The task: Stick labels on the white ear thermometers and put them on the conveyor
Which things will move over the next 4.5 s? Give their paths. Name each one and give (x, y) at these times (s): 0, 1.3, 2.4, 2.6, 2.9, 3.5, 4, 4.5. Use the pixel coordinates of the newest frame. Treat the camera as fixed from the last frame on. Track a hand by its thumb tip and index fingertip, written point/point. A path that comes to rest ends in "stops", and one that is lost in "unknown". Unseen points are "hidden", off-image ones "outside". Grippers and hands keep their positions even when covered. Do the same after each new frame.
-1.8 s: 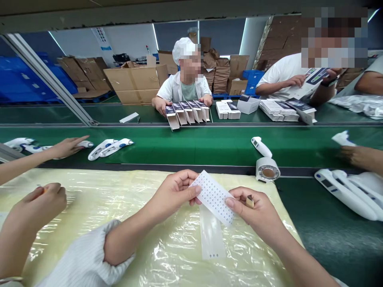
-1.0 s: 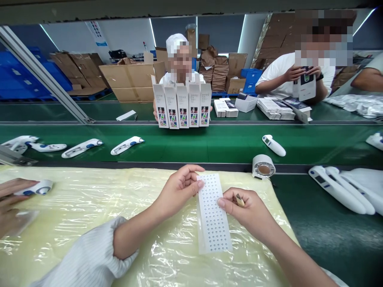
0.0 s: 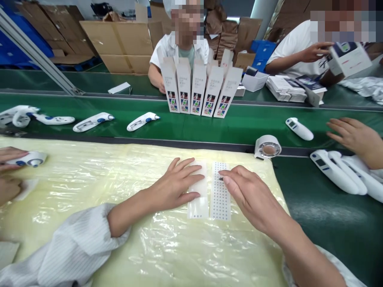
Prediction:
small wooden-handled label pick: (223, 179) (216, 215) (216, 216) (216, 216) (216, 216) (215, 216) (215, 217) (223, 185)
left hand: (198, 196)/(205, 180) (202, 210)/(206, 183) (203, 210)/(205, 183) (203, 209)/(205, 183) (203, 209)/(205, 183) (203, 209)/(205, 182) (202, 209)/(205, 182) (197, 203)/(204, 182)
right hand: (224, 180)/(221, 184) (209, 211)/(210, 215) (210, 212)/(208, 217) (209, 213)/(209, 215) (210, 212)/(208, 215) (210, 212)/(209, 215) (210, 212)/(210, 216) (219, 186)/(217, 189)

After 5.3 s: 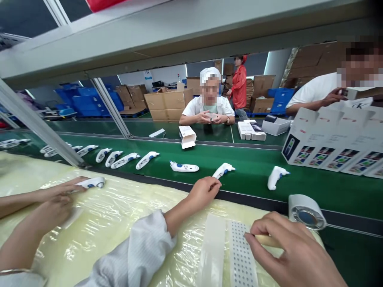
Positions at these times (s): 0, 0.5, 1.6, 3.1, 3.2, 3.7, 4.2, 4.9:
small wooden-handled label pick: (265, 240) (267, 241) (271, 242) (301, 239) (292, 241) outside outside outside
white ear thermometer: (184, 167) (195, 164) (237, 239) (223, 171) (225, 173) (338, 187) stops
left hand: (217, 182)/(221, 185) (185, 154)/(183, 153) (241, 243)/(248, 227) (234, 153)/(231, 151) (236, 155)/(232, 152) outside outside outside/(231, 284)
right hand: (249, 235)/(256, 243) (249, 236)/(254, 244) (257, 233)/(258, 244) (280, 234)/(280, 233) (270, 236)/(272, 239) outside outside (226, 284)/outside

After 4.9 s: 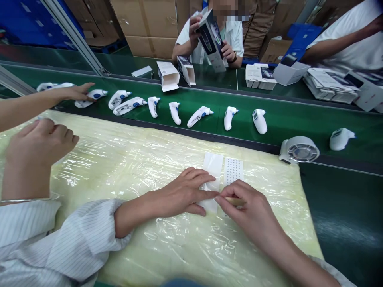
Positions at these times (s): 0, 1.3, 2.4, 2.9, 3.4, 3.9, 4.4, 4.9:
small wooden-handled label pick: (233, 201) (265, 172) (259, 171) (321, 172) (294, 169) (223, 209) (217, 209) (214, 207)
white ear thermometer: (175, 112) (238, 163) (246, 158) (256, 112) (272, 123) stops
white ear thermometer: (154, 106) (154, 106) (154, 106) (154, 106) (179, 136) (206, 168) (207, 170) (209, 170)
left hand: (207, 218)/(220, 198) (236, 172)/(242, 165) (243, 163)/(244, 165) (250, 109)/(246, 107) unknown
right hand: (219, 198)/(222, 206) (251, 167)/(243, 171) (249, 167)/(243, 173) (305, 171)/(291, 172) (293, 165)/(279, 169) (222, 202)/(218, 211) (218, 204)/(216, 211) (212, 203)/(214, 207)

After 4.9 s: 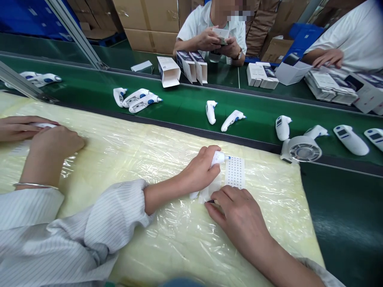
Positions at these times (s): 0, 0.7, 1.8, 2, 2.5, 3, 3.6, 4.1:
small wooden-handled label pick: (214, 203) (251, 184) (249, 178) (249, 179) (249, 179) (247, 183) (273, 178) (382, 127)
white ear thermometer: (211, 166) (216, 167) (226, 174) (226, 175) (228, 174) (227, 177) (225, 180) (215, 162)
left hand: (217, 165)/(222, 151) (220, 171)/(224, 158) (223, 176)/(232, 170) (225, 174)/(232, 170) (226, 175)/(233, 175) (226, 181)/(234, 181) (230, 177)/(237, 174) (232, 149)/(226, 149)
right hand: (212, 199)/(214, 203) (234, 181)/(233, 186) (237, 175)/(234, 181) (236, 175)/(234, 181) (235, 178)/(234, 180) (234, 181)/(234, 185) (252, 176)/(250, 171) (356, 124)/(352, 128)

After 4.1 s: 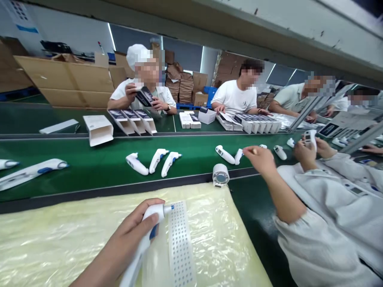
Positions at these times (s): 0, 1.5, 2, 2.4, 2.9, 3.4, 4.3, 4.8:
small wooden-handled label pick: (252, 151) hidden hidden hidden (102, 242) (138, 255) (206, 279) (205, 275)
white ear thermometer: (145, 235) hidden (199, 216) (199, 216) (199, 216) (200, 221) (175, 257) (175, 258)
white ear thermometer: (137, 164) (172, 164) (171, 153) (135, 174) (87, 230) (94, 224) stops
white ear thermometer: (170, 163) (170, 163) (205, 162) (177, 182) (112, 231) (108, 248) (113, 228) (113, 228)
left hand: (161, 210)/(164, 206) (170, 155)/(167, 155) (171, 155)/(168, 143) (127, 187)/(132, 165) (89, 228)/(99, 208) (110, 217)/(122, 208) (188, 234)/(189, 232) (191, 235)/(190, 232)

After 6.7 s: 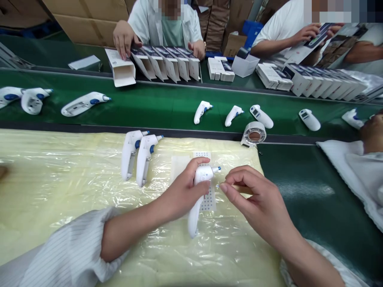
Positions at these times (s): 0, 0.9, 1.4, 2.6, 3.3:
small wooden-handled label pick: (239, 188) (241, 173) (250, 175) (234, 161) (232, 164)
white ear thermometer: (199, 198) (194, 193) (189, 110) (222, 102) (222, 102)
white ear thermometer: (145, 157) (145, 157) hidden (195, 171) (198, 177)
left hand: (212, 182)/(209, 165) (209, 187)/(207, 166) (201, 97)/(196, 94) (209, 158)/(206, 143) (208, 162)/(212, 151)
right hand: (223, 186)/(225, 191) (225, 168)/(226, 172) (232, 166)/(230, 173) (221, 155)/(217, 161) (219, 158)/(215, 164)

